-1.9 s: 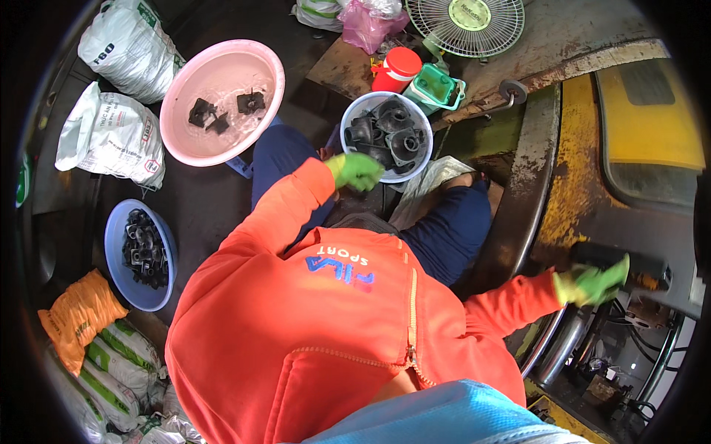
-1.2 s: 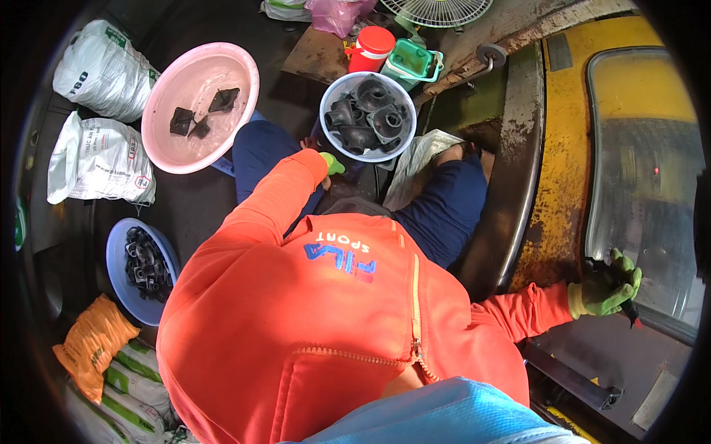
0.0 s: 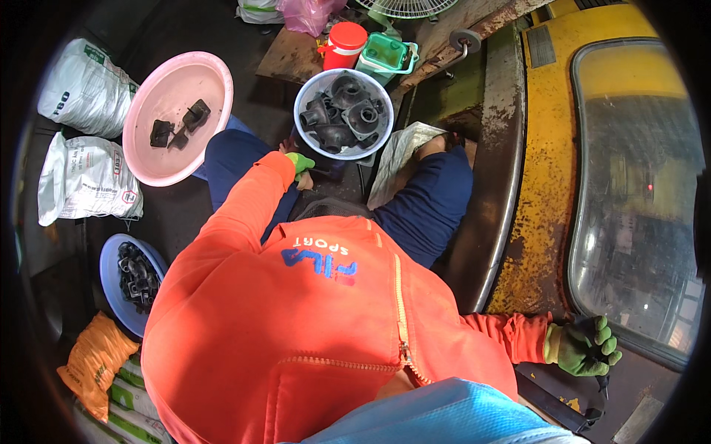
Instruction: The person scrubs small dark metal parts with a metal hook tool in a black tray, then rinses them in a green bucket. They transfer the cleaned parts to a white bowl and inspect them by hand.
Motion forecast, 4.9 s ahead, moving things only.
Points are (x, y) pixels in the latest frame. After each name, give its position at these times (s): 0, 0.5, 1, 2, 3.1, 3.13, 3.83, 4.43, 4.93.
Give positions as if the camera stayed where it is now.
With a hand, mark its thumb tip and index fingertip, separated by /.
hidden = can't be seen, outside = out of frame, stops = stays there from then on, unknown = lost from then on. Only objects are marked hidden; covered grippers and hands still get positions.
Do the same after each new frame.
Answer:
yellow sliding machine door with window: (622, 216) (623, 216) (621, 218) (620, 223) (582, 238) stops
small trimming knife: (601, 375) (601, 375) (601, 376) (597, 378) (409, 130) (411, 129) hidden hidden hidden
black flanged part with round neck: (362, 117) (362, 117) (362, 117) (362, 117) (364, 119) (364, 117) (394, 141) (386, 172) (394, 138)
left hand: (302, 148)/(289, 132) (300, 145)/(291, 134) (298, 146)/(292, 141) (305, 160)/(306, 154) (369, 131)/(365, 106) (370, 128)/(367, 103) (404, 157)/(402, 125) (388, 191)/(408, 172) (401, 167)/(407, 119)
right hand: (599, 374)/(615, 358) (599, 373)/(616, 358) (602, 368)/(612, 357) (594, 369)/(611, 355) (416, 131)/(406, 123) (416, 131)/(407, 124) (382, 147)/(397, 120) (380, 178)/(369, 153) (375, 143)/(390, 116)

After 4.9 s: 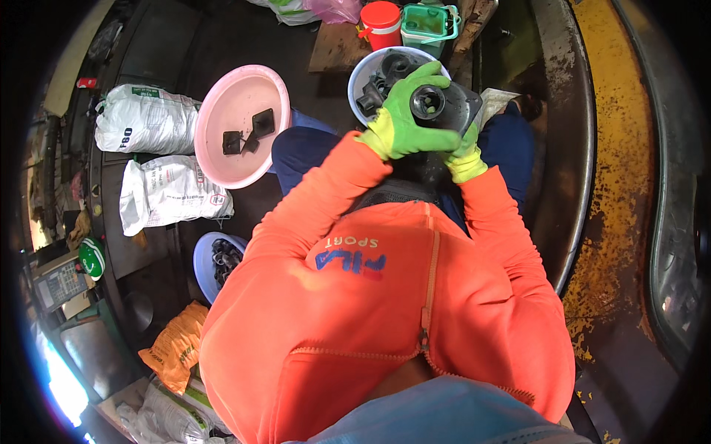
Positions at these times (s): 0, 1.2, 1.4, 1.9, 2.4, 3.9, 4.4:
black flanged part with round neck: (438, 108) (441, 121) (435, 119) (431, 140) (441, 135) (434, 173) (424, 137)
left hand: (449, 139)/(445, 85) (430, 152)/(451, 99) (451, 141)/(443, 99) (438, 157)/(449, 128) (427, 156)/(454, 108) (428, 194)/(454, 174) (432, 159)/(447, 128)
right hand: (423, 117)/(431, 86) (419, 142)/(426, 102) (422, 127)/(430, 102) (418, 165)/(410, 121) (423, 154)/(423, 113) (418, 178)/(407, 146) (408, 159)/(407, 118)

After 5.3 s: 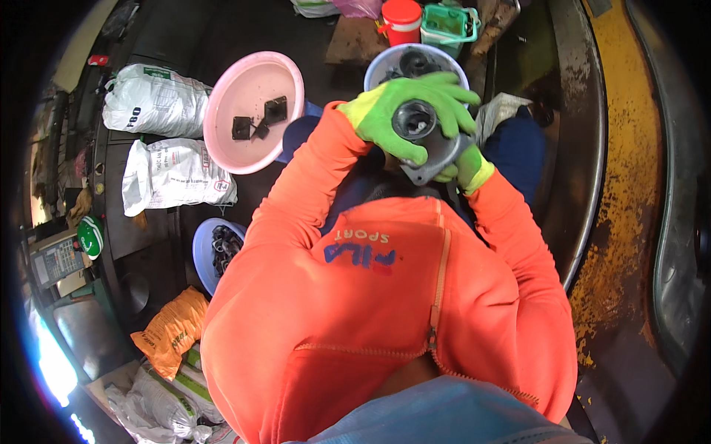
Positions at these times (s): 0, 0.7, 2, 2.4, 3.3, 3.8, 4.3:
small trimming knife: hidden (462, 98) (424, 123) (425, 137) (452, 101) (440, 121) (434, 125)
black flanged part with round neck: (422, 133) (405, 110) (402, 92) (407, 100) (400, 120) (399, 111) (398, 101)
left hand: (423, 167)/(448, 139) (379, 78)/(419, 78) (401, 105)/(406, 54) (409, 123)/(408, 67) (387, 100)/(420, 91) (387, 101)/(417, 78) (385, 106)/(414, 59)
right hand: (443, 120)/(428, 128) (453, 109)/(455, 85) (428, 125)/(415, 124) (437, 132)/(414, 141) (448, 112)/(445, 90) (440, 128)/(437, 113) (428, 144)/(431, 131)

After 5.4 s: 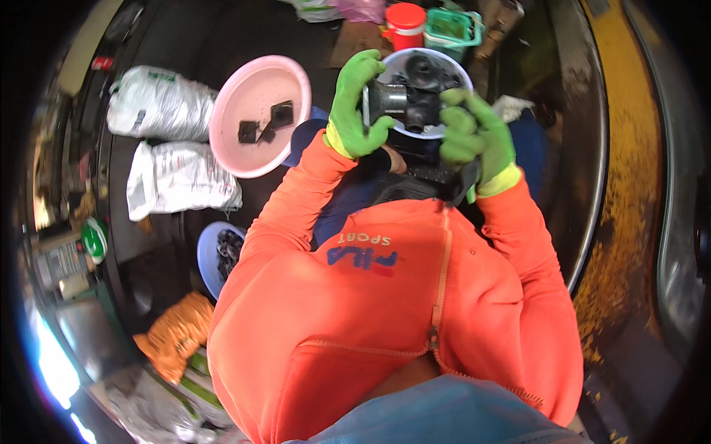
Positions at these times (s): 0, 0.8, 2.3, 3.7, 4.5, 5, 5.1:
small trimming knife: (458, 98) (470, 90) (469, 95) hidden hidden hidden hidden
black flanged part with round neck: (384, 101) (226, 267) hidden hidden hidden hidden hidden
black flanged part with round neck: hidden hidden (426, 96) (436, 152) (443, 120) (443, 154) (452, 125)
left hand: (388, 117)/(374, 64) (219, 264)/(223, 258) (420, 103)/(417, 71) (431, 172)/(457, 148) (458, 134)/(462, 103) (436, 174)/(463, 157) (439, 144)/(466, 106)
right hand: (469, 99)/(449, 104) (473, 83)/(457, 87) (452, 94)/(447, 97) (429, 143)/(425, 116) (431, 136)/(430, 106) (433, 150)/(431, 116) (442, 136)/(434, 99)

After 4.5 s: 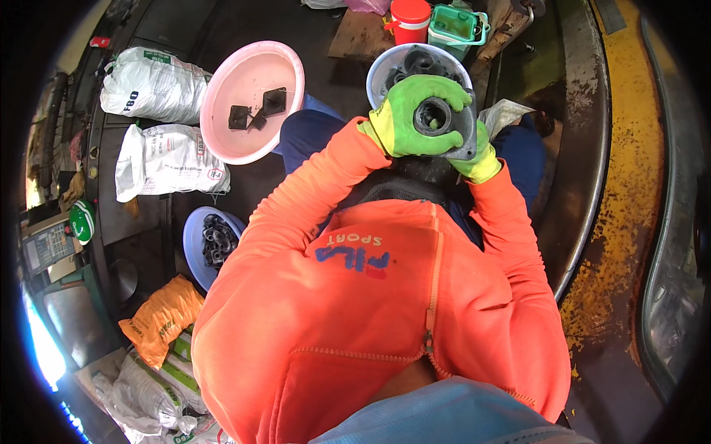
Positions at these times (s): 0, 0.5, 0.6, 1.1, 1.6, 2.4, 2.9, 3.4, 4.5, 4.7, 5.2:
small trimming knife: hidden hidden hidden hidden hidden hidden (433, 107) (427, 107) (416, 129) (461, 81) (484, 101)
black flanged part with round neck: (440, 122) (436, 158) (449, 128) (447, 118) (433, 152) (408, 107) (396, 113) (390, 100) (390, 113) (358, 111) (209, 241)
left hand: (454, 139)/(462, 107) (428, 179)/(457, 164) (433, 148)/(465, 111) (460, 136)/(460, 99) (433, 176)/(457, 148) (378, 72)/(427, 77) (382, 77)/(418, 92) (373, 79)/(400, 67) (398, 135)/(405, 121) (365, 131)/(381, 127) (203, 234)/(208, 233)
right hand: (425, 138)/(427, 106) (427, 151)/(428, 116) (437, 138)/(432, 99) (451, 118)/(442, 84) (433, 162)/(413, 130) (440, 102)/(437, 86) (442, 115)/(432, 97) (430, 119)/(425, 102) (432, 127)/(410, 142) (471, 80)/(450, 78) (485, 95)/(468, 90)

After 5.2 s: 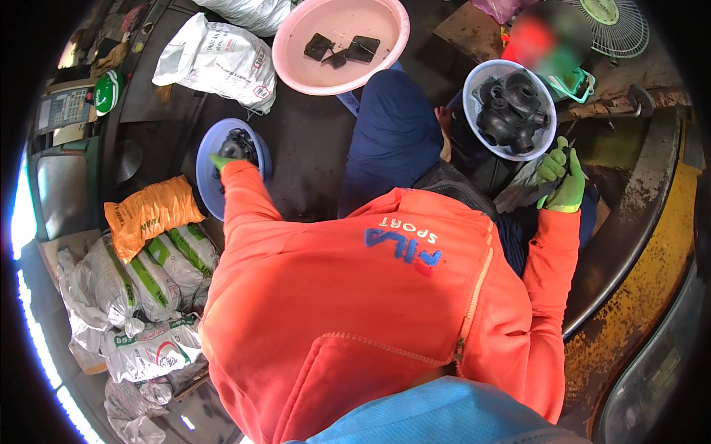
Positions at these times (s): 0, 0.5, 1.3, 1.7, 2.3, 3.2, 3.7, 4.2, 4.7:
small trimming knife: (568, 155) (572, 156) (563, 151) (554, 146) hidden hidden hidden hidden hidden
black flanged part with round neck: hidden hidden (534, 124) (527, 115) (540, 150) (552, 143) (536, 169) (552, 170) (543, 159)
left hand: (229, 145)/(234, 146) (444, 68)/(452, 61) (520, 122)/(528, 92) (538, 131)/(541, 95) (552, 175)/(560, 141) (557, 170)/(572, 130) (529, 188)/(558, 175) (528, 174)/(581, 152) (543, 179)/(565, 158)
right hand: (571, 150)/(559, 138) (577, 159)/(572, 145) (553, 142)/(547, 137) (556, 143)/(540, 142) (520, 148)/(541, 124) (542, 148)/(554, 125) (511, 178)/(524, 139) (512, 169)/(540, 136) (526, 159)/(541, 128)

